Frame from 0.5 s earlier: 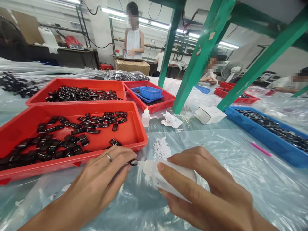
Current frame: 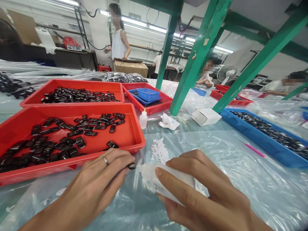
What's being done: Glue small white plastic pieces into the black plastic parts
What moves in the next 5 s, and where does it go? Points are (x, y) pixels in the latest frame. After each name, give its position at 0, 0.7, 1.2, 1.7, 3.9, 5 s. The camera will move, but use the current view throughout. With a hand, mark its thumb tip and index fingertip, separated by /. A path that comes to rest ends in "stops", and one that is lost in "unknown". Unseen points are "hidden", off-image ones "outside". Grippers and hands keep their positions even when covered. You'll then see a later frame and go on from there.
translucent glue bottle: (168, 182) (170, 183) (182, 142) (171, 130) stops
black plastic part: (131, 166) (133, 167) (129, 164) (82, 140) (110, 185) (97, 192)
left hand: (126, 170)/(135, 158) (124, 169)/(135, 159) (123, 167)/(132, 157) (85, 145)/(89, 140) (112, 195)/(117, 192) (104, 190)/(103, 195)
right hand: (166, 185)/(157, 172) (172, 186)/(156, 176) (175, 147)/(177, 135) (170, 128)/(179, 120) unknown

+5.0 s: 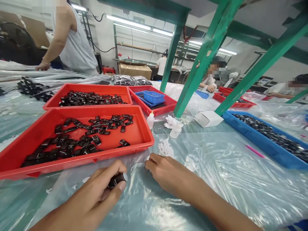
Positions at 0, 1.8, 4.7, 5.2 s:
black plastic part: (117, 180) (129, 185) hidden hidden
small white plastic piece: (125, 176) (135, 183) hidden hidden
left hand: (123, 178)/(121, 183) (131, 187)/(136, 186) unknown
right hand: (158, 168)/(152, 173) (129, 183)/(137, 182) outside (161, 145)/(159, 149)

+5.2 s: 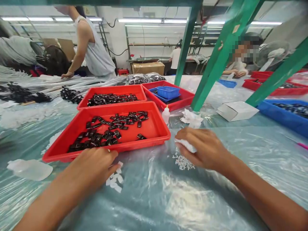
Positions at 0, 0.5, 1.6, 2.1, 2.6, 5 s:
translucent glue bottle: (195, 123) (195, 123) (195, 123) (195, 123) (183, 134) hidden
black plastic part: (141, 137) (141, 137) (145, 136) (136, 146) (137, 146) (150, 158)
left hand: (118, 161)/(112, 165) (123, 163)/(122, 166) (148, 134)/(145, 131) (136, 146)/(132, 148) (142, 147)/(145, 147) (150, 158)/(160, 152)
right hand: (176, 139)/(175, 142) (201, 112)/(203, 109) (202, 116)/(199, 121) (199, 125)/(200, 121) (179, 139)/(176, 125) unknown

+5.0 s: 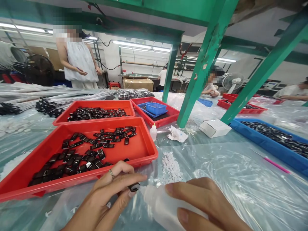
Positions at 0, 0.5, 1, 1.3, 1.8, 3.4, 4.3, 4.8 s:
translucent glue bottle: hidden hidden hidden (189, 133) (186, 138) stops
black plastic part: (134, 187) (136, 189) (135, 188) (137, 192) (122, 165) (133, 175) (125, 184) (134, 190)
pink-handled pick tool: (276, 165) (276, 165) (276, 165) (276, 165) (276, 165) (256, 150) (208, 171) (154, 194)
left hand: (134, 187)/(146, 179) (131, 187)/(146, 177) (130, 188)/(146, 178) (133, 193)/(150, 185) (120, 166)/(131, 160) (132, 185)/(139, 166) (120, 192)/(131, 171) (122, 188)/(141, 179)

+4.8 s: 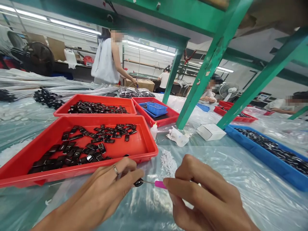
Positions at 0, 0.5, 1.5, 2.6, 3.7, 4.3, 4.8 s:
black plastic part: (138, 182) (136, 180) (133, 175) (123, 167) (129, 168) (134, 182) (118, 188)
pink-handled pick tool: (160, 184) (160, 186) (195, 150) stops
small white plastic piece: hidden hidden hidden hidden (150, 165) (140, 177) (138, 179)
right hand: (174, 181)/(166, 191) (171, 184)/(164, 191) (203, 145)/(197, 146) (197, 132)/(195, 132) (151, 169)/(148, 171) (143, 181)/(142, 184) (164, 162)/(160, 165)

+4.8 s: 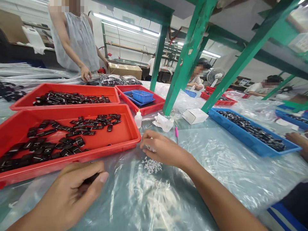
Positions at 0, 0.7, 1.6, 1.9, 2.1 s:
black plastic part: (92, 178) (108, 171) (111, 170) (113, 171) (115, 169)
left hand: (105, 172)/(92, 192) (111, 171)/(111, 179) (113, 171)/(111, 181) (115, 173)/(113, 183) (118, 171)/(116, 182)
right hand: (147, 147)/(143, 150) (125, 169)/(127, 174) (114, 181)/(121, 175) (113, 175)/(123, 168) (117, 165)/(117, 165)

